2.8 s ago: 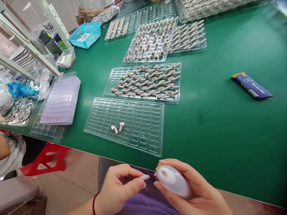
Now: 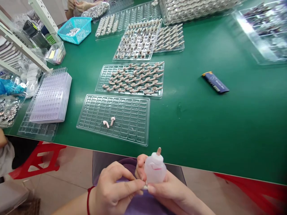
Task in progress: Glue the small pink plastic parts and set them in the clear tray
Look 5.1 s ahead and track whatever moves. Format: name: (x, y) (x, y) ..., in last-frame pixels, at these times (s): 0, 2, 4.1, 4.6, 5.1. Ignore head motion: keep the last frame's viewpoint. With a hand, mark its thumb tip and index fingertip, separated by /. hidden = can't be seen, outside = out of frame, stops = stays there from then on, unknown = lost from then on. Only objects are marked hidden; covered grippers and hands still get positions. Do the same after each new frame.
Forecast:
translucent glue bottle with needle tip: (156, 168) (193, 146) hidden hidden hidden
small pink earbud shell: (145, 187) (100, 90) stops
small pink earbud shell: (112, 121) (115, 120) (123, 147) (123, 147) (128, 166)
left hand: (138, 190)/(148, 185) (116, 121)/(120, 116) (119, 150)/(123, 147) (118, 149)/(122, 147) (127, 166)/(129, 164)
right hand: (150, 191)/(142, 170) (169, 147)/(174, 140) unknown

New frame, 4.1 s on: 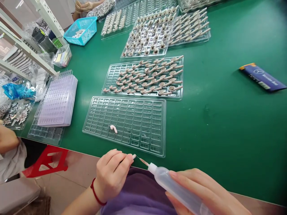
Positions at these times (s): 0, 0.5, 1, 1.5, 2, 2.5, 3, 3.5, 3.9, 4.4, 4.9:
translucent glue bottle with needle tip: hidden hidden hidden (160, 199) (159, 197) (194, 214) outside outside outside (169, 208) (162, 200)
small pink earbud shell: (134, 156) (134, 156) (140, 178) (141, 175) (142, 175) (153, 197) (161, 211) outside (162, 213) (145, 183) (143, 176)
left hand: (129, 160)/(134, 157) (128, 159)/(133, 156) (140, 180)/(142, 177) (143, 175)/(144, 181) (144, 175)/(144, 180) (155, 198)/(158, 204) outside outside (155, 213)/(167, 212) (148, 184)/(146, 186) (147, 175)/(147, 179)

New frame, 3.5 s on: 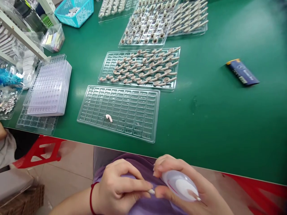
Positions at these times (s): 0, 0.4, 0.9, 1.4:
translucent glue bottle with needle tip: (180, 186) (182, 189) (154, 183) (149, 178)
small pink earbud shell: (152, 191) (149, 187) (135, 165) (134, 159)
left hand: (150, 195)/(158, 192) (143, 188)/(154, 186) (138, 165)/(136, 168) (137, 158)/(137, 162)
right hand: (155, 185)/(160, 178) (156, 183)/(163, 177) (148, 171)/(145, 169) (146, 164)/(141, 165)

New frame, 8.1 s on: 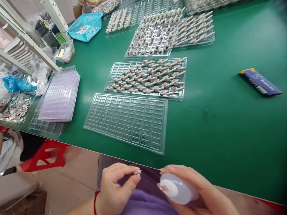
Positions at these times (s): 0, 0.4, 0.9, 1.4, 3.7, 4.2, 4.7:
translucent glue bottle with needle tip: (178, 188) (157, 191) (156, 188) (155, 187) (286, 132) stops
left hand: (137, 174)/(141, 171) (142, 171)/(143, 177) (144, 169)/(144, 176) (145, 168)/(144, 174) (112, 73)/(112, 72) (96, 80)/(97, 78) (95, 96)/(90, 85)
right hand: (170, 186)/(168, 171) (162, 179)/(149, 174) stops

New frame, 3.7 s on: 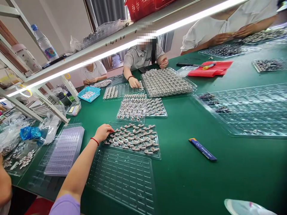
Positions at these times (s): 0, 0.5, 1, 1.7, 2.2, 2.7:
left hand: (114, 130)/(114, 129) (103, 139)/(104, 136) (102, 153)/(98, 141) (108, 119)/(110, 120) (114, 115)/(116, 120) (115, 114)/(117, 117)

